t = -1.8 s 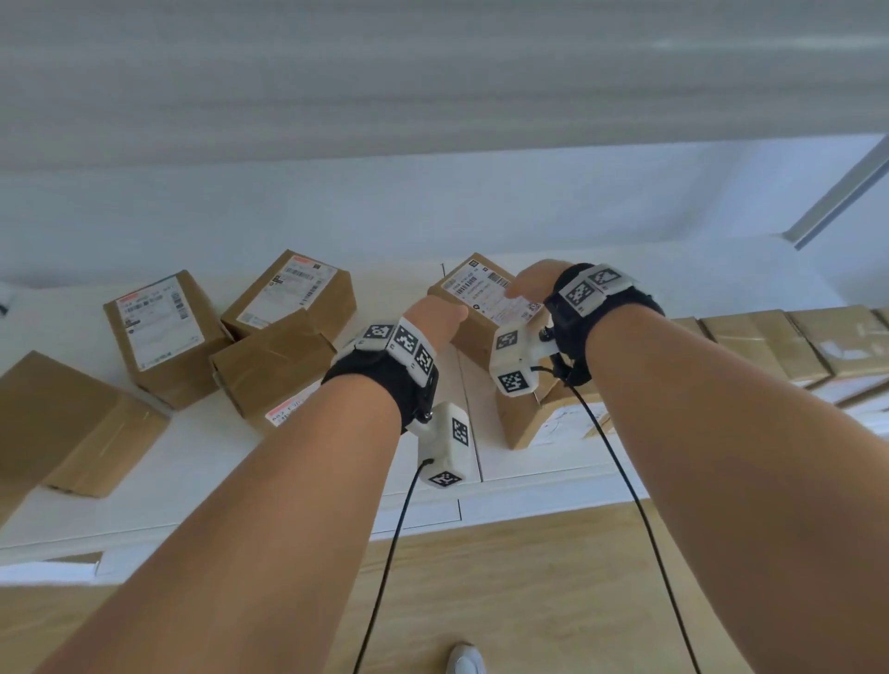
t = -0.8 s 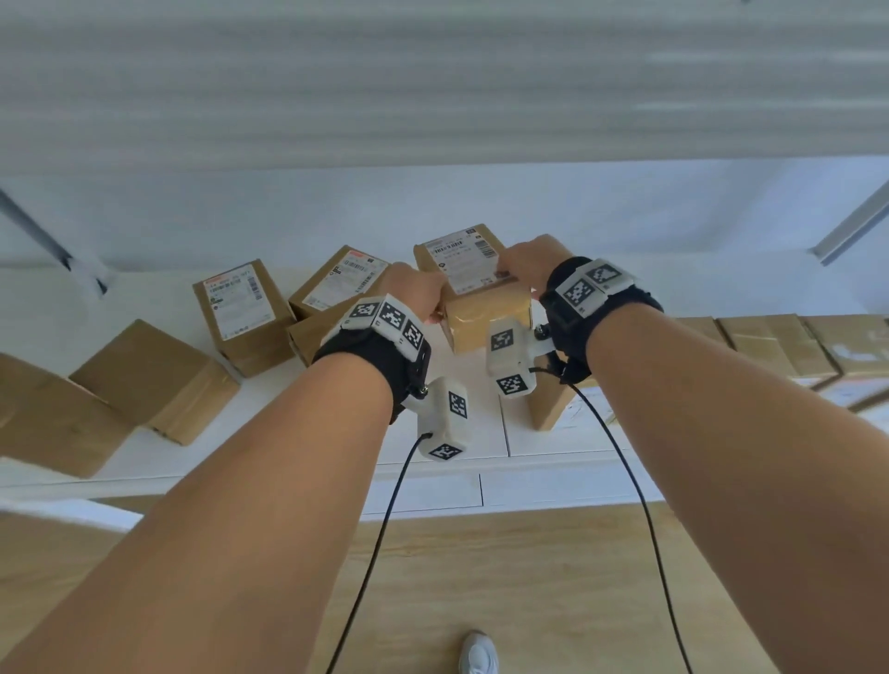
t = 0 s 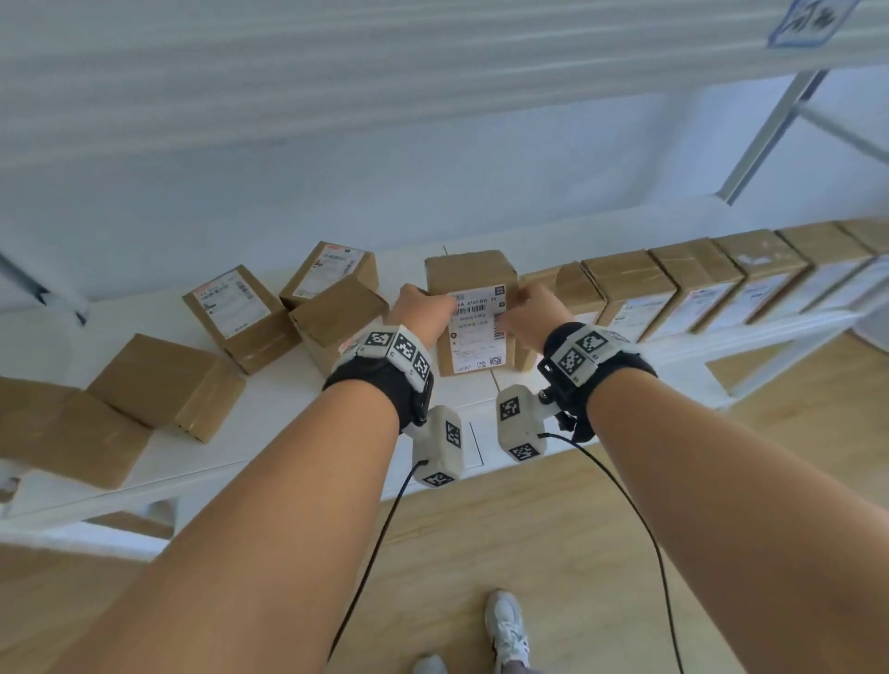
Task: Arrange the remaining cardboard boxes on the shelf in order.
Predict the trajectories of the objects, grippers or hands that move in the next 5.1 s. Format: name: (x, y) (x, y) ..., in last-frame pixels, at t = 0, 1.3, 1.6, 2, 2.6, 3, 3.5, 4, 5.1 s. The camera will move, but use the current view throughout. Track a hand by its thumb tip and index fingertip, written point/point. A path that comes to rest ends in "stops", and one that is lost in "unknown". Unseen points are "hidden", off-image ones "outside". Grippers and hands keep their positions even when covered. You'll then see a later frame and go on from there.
cardboard box with shipping label: (472, 308) (491, 318) (496, 323) (494, 321) stops
cardboard box with shipping label: (338, 320) (338, 320) (338, 320) (338, 320) (352, 329) (344, 332) (370, 341) (414, 344) (414, 333)
left hand: (455, 305)/(441, 302) (491, 327)/(467, 288) (480, 317)/(469, 295) (475, 319)/(466, 290) (316, 316)/(297, 295) (318, 336)/(306, 352) (345, 337)/(317, 307) (392, 340)/(356, 311) (255, 297)/(264, 305)
right hand: (502, 320)/(503, 302) (552, 309)/(539, 297) (551, 308)/(538, 297) (556, 312)/(542, 297) (436, 286)/(418, 264) (378, 320)/(376, 321) (433, 302)/(430, 277) (491, 324)/(482, 304) (347, 272)/(347, 251)

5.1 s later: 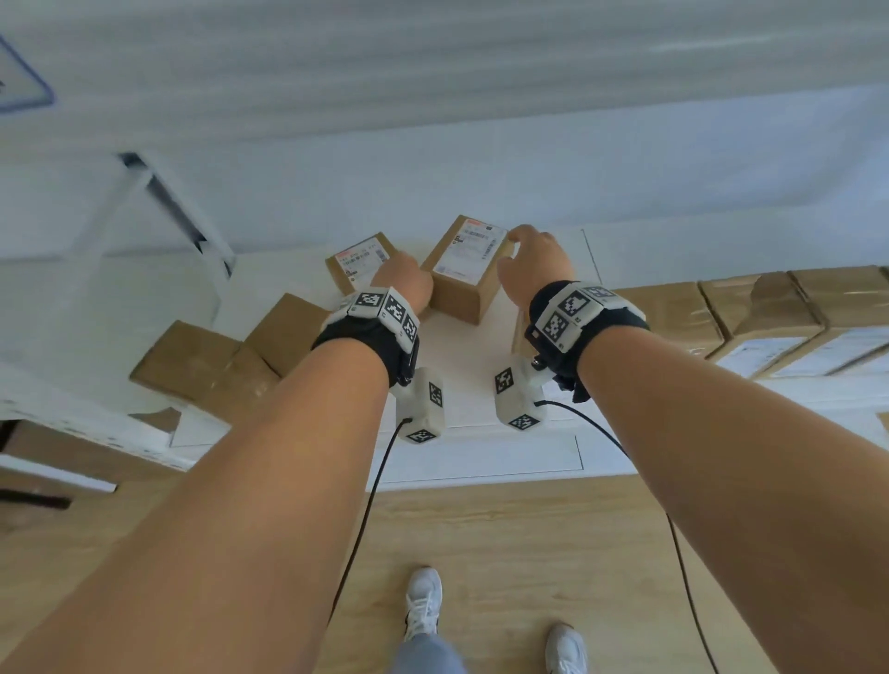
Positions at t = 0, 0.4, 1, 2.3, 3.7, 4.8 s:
cardboard box with shipping label: (467, 265) (470, 263) (480, 232) (445, 342) (477, 348) (477, 348)
cardboard box with torn white label: (363, 265) (363, 265) (363, 265) (363, 265) (363, 265) (370, 283)
cardboard box with shipping label: (289, 331) (289, 331) (289, 331) (289, 331) (289, 331) (287, 292)
left hand: (413, 273)/(416, 281) (423, 259)/(431, 265) (433, 236)/(434, 249) (412, 335)/(398, 348) (411, 334)/(390, 308) (313, 316)/(306, 300)
right hand: (515, 256)/(512, 232) (466, 275)/(492, 252) (485, 251)/(499, 250) (484, 374)/(487, 359) (520, 329)/(519, 293) (376, 304)/(389, 276)

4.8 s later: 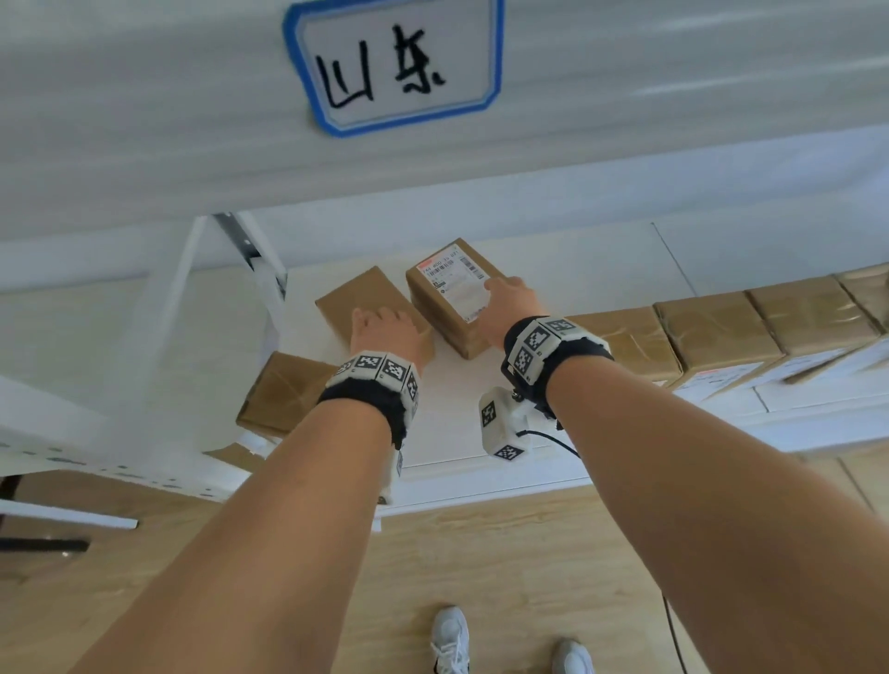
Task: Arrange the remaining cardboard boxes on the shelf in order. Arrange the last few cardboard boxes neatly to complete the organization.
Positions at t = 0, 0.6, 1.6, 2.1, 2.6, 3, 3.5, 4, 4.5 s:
cardboard box with torn white label: (458, 293) (466, 294) (488, 370) (502, 405) (527, 398) (541, 397) (481, 420) stops
taped cardboard box with shipping label: (285, 396) (285, 396) (285, 396) (285, 396) (285, 396) (285, 396) (285, 396) (291, 399) (266, 393)
left hand: (415, 335)/(398, 316) (446, 322)/(447, 329) (469, 337)/(432, 365) (457, 377)/(449, 409) (493, 368)/(448, 367) (508, 364)/(467, 362) (390, 386)/(371, 334) (323, 427)/(307, 357) (316, 401)/(292, 339)
right hand: (485, 317)/(489, 285) (501, 312)/(508, 299) (513, 371)/(523, 331) (528, 425)/(529, 384) (629, 375)/(611, 331) (617, 381)/(610, 328) (534, 358)/(527, 307) (420, 379)/(417, 335) (351, 378)/(389, 331)

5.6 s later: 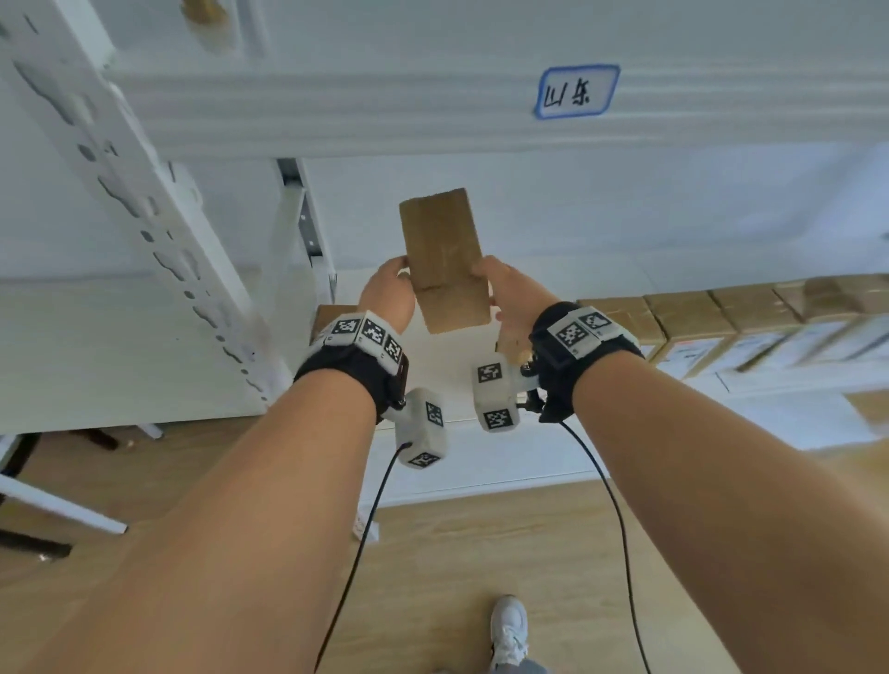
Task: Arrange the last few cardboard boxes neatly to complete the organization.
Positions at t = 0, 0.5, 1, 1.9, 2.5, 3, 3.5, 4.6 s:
cardboard box with shipping label: (444, 260) (461, 283) (441, 303) (475, 265) (458, 335) (462, 349) (475, 349) (467, 351)
taped cardboard box with shipping label: (329, 320) (329, 320) (329, 320) (329, 320) (329, 320) (329, 320) (329, 320) (370, 350)
left hand: (401, 283)/(413, 263) (478, 282)/(418, 293) (427, 309)/(383, 290) (472, 302)/(425, 256) (438, 327)/(429, 339) (449, 356)/(446, 299) (483, 348)/(468, 313) (371, 342)/(365, 326)
right hand: (471, 264)/(466, 282) (504, 294)/(494, 298) (452, 322)/(473, 290) (537, 258)/(518, 259) (500, 325)/(491, 317) (543, 322)/(533, 295) (549, 347)/(535, 314) (456, 333)/(446, 317)

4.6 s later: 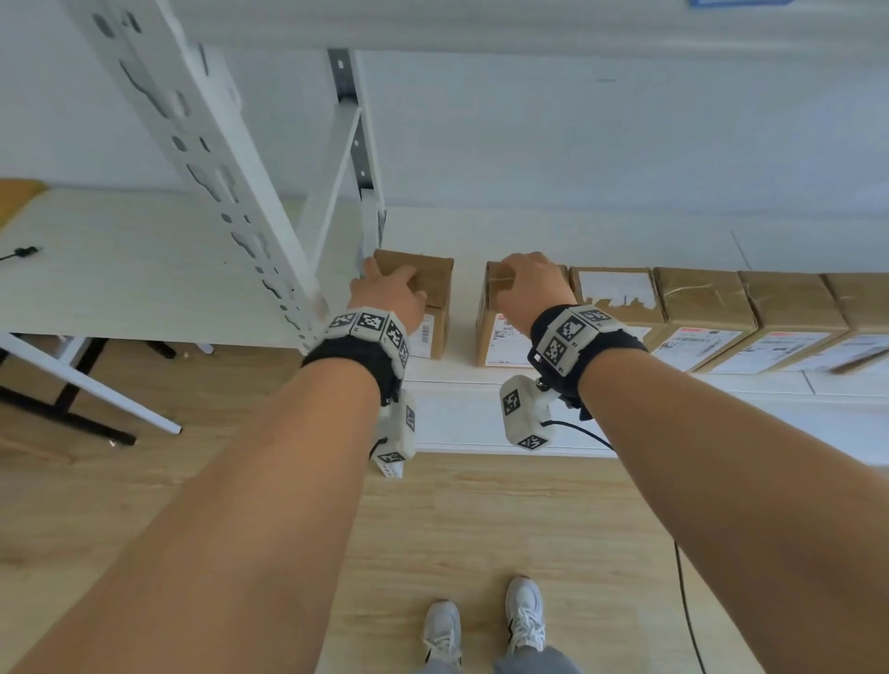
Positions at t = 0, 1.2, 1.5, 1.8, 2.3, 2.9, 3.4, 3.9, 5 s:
taped cardboard box with shipping label: (415, 299) (443, 305) (444, 304) (442, 303) (431, 308) stops
left hand: (417, 289)/(412, 271) (467, 295)/(430, 259) (490, 315)/(449, 272) (502, 318)/(458, 267) (512, 323)/(486, 271) (648, 337)/(638, 272) (697, 328)/(679, 279) (752, 326)/(726, 265) (877, 340)/(860, 281)
right hand: (511, 291)/(501, 271) (525, 307)/(522, 266) (533, 314)/(527, 279) (577, 313)/(584, 266) (599, 328)/(611, 287) (722, 329)/(722, 276) (785, 334)/(777, 285) (839, 318)/(823, 271) outside

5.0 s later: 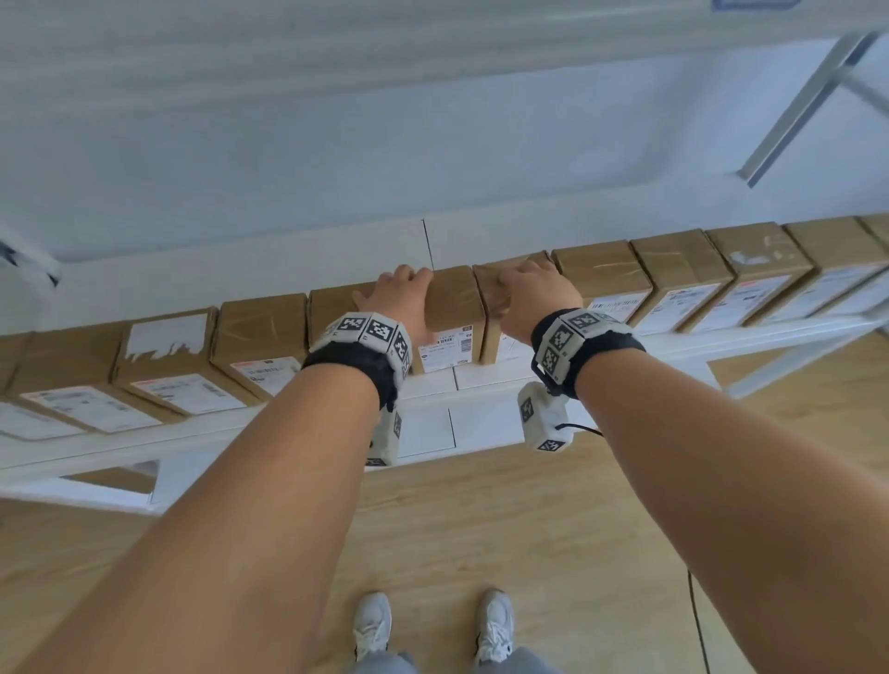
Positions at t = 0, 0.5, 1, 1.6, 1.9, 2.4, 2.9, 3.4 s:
left hand: (436, 340)/(429, 281) (488, 330)/(468, 252) (560, 325)/(574, 271) (660, 305)/(653, 247) (726, 295)/(715, 236) (760, 281)/(753, 236) (780, 285)/(764, 230) (832, 274)/(837, 239)
right hand: (510, 309)/(503, 285) (566, 285)/(553, 263) (659, 309)/(652, 262) (751, 294)/(746, 248) (809, 281)/(799, 236) (834, 268)/(838, 221) (863, 275)/(857, 215) outside

